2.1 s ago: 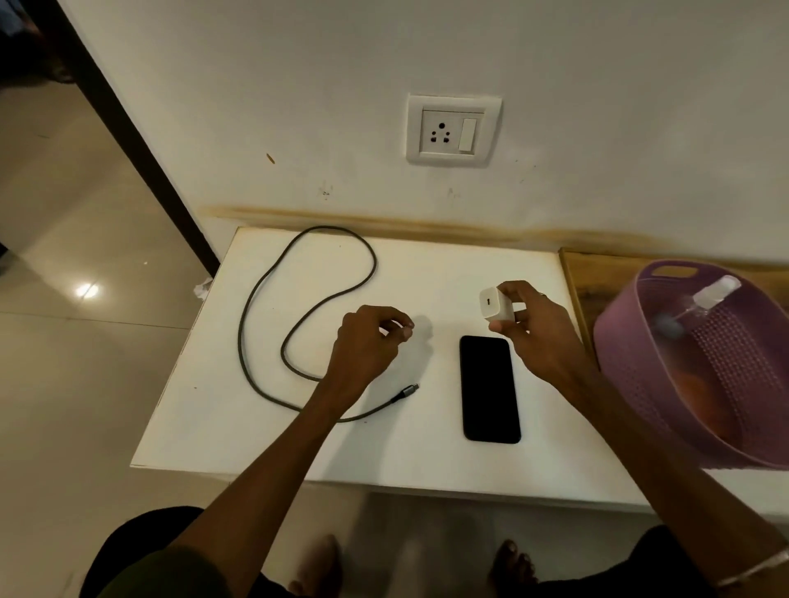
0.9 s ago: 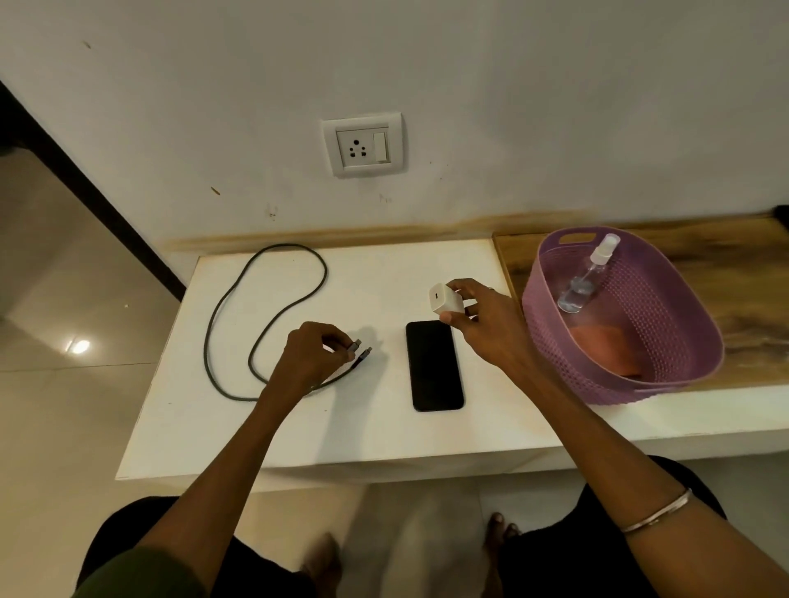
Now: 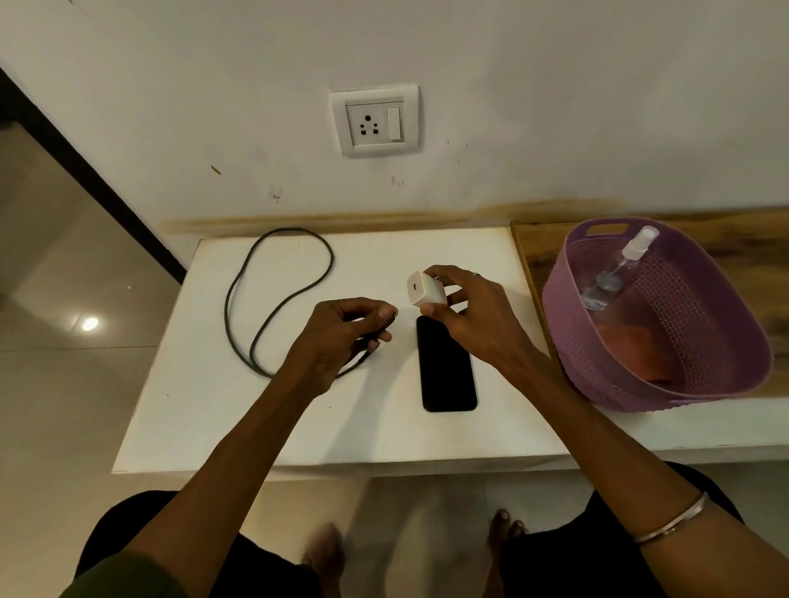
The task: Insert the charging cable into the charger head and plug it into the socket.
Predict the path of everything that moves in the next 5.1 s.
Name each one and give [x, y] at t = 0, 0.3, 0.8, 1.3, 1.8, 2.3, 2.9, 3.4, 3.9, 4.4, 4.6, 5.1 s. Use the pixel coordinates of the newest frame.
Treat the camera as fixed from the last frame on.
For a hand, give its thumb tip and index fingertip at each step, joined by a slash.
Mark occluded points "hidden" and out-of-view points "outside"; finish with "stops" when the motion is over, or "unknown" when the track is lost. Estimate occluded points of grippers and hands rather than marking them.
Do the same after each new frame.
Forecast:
white charger head: [425, 290] [418, 285] [420, 245] [417, 184] [414, 180] [430, 207] [370, 147] [370, 141] stops
dark charging cable: [275, 309] [266, 234] [220, 277] [205, 269] [216, 264] [232, 259] [260, 230] [264, 231] [267, 230] stops
left hand: [389, 314]/[395, 316] [384, 302]/[388, 285] [376, 250]/[384, 238] [367, 195]/[361, 167] [371, 189]/[364, 163] [437, 236]/[420, 187] [390, 151]/[364, 156] [393, 148]/[363, 147] [398, 141]/[370, 152] [398, 147]/[360, 141] [411, 151]/[390, 119] [413, 202]/[392, 134]
right hand: [421, 307]/[428, 269] [419, 302]/[414, 261] [419, 265]/[410, 223] [413, 198]/[400, 158] [408, 199]/[401, 153] [431, 221]/[431, 173] [451, 270]/[444, 252] [452, 270]/[444, 256] [455, 266]/[447, 250] [445, 267]/[446, 246] [440, 269]/[444, 247] [447, 264]/[450, 245]

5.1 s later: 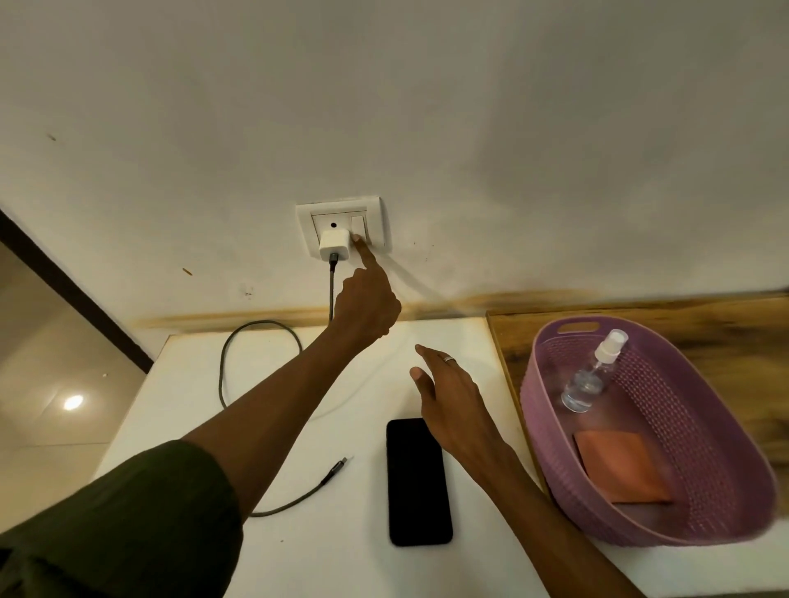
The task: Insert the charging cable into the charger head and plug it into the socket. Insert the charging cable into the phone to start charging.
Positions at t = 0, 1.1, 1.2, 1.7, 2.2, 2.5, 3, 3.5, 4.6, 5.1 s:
dark charging cable: [234, 333] [234, 333] [234, 333] [254, 405] [237, 429] [249, 432] [258, 430] [266, 428] [265, 430] [271, 425]
black smartphone: [418, 481] [418, 481] [418, 481] [406, 476] [396, 424] [391, 396] [395, 390] [398, 393] [394, 387] [383, 383]
left hand: [380, 302]/[357, 240] [390, 301]/[383, 282] [377, 369]/[380, 357] [340, 473]/[340, 471] [344, 484]/[351, 486] [375, 473]/[382, 452] [383, 451]/[387, 431] [382, 448]/[391, 432] [372, 451]/[381, 441] [366, 447]/[353, 422]
right hand: [414, 368]/[419, 345] [419, 398]/[442, 380] [407, 415]/[444, 390] [376, 488]/[442, 421] [381, 413]/[397, 404] [386, 382]/[389, 368] [421, 365]/[381, 366] [419, 370]/[382, 372] [421, 359]/[380, 362] [413, 357]/[363, 366]

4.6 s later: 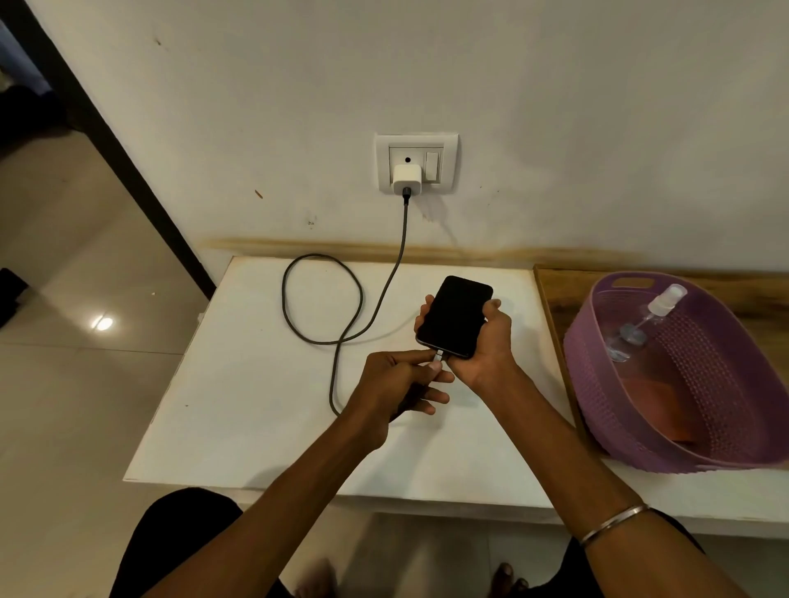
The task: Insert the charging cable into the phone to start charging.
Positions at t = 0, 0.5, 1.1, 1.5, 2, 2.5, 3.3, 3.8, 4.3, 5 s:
dark charging cable: [343, 337] [342, 336] [351, 334] [345, 339] [347, 339] [347, 339] [360, 297] [362, 310] [363, 313] [371, 322]
black smartphone: [455, 316] [448, 310] [452, 332] [437, 355] [434, 363] stops
left hand: [435, 366]/[444, 358] [427, 363]/[415, 342] [430, 442]/[433, 433] [413, 469]/[408, 452] [403, 412]/[403, 407] [403, 380]/[404, 380] [366, 322]/[368, 314] [352, 337]/[369, 318] [338, 348]/[355, 330] [346, 359]/[357, 330]
right hand: [481, 294]/[439, 294] [476, 290]/[425, 295] [431, 314]/[448, 316] [407, 369]/[456, 330] [412, 372]/[463, 345] [417, 367]/[467, 347] [436, 230]/[430, 169] [432, 241]/[418, 182] [488, 348]/[479, 320] [424, 407]/[471, 367]

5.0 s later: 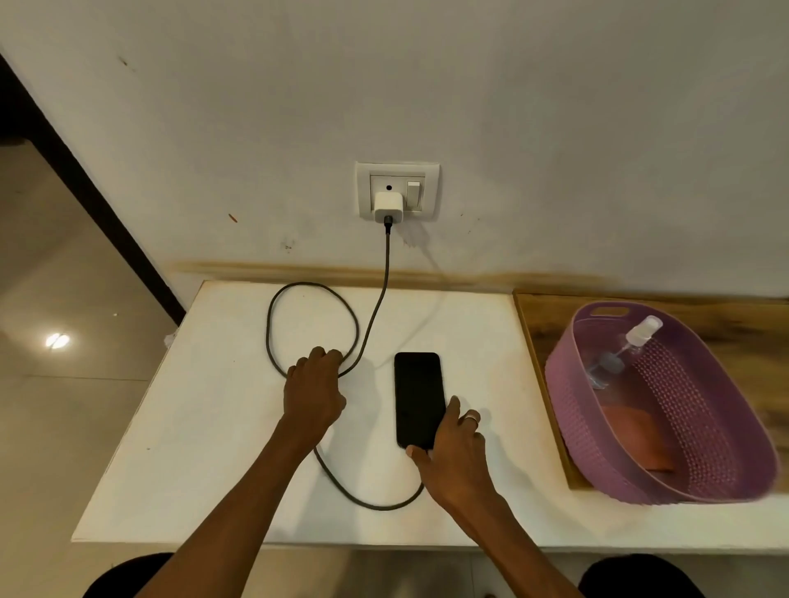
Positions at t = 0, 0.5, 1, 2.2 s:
dark charging cable: [351, 350] [361, 345] [344, 365] [363, 335]
black smartphone: [419, 399] [417, 400] [417, 398] [424, 354]
left hand: [325, 392]/[337, 359] [337, 394]/[347, 355] [413, 391]/[402, 359] [383, 365]/[374, 350]
right hand: [408, 443]/[455, 397] [408, 449]/[448, 393] [412, 448]/[457, 395] [421, 400]/[458, 356]

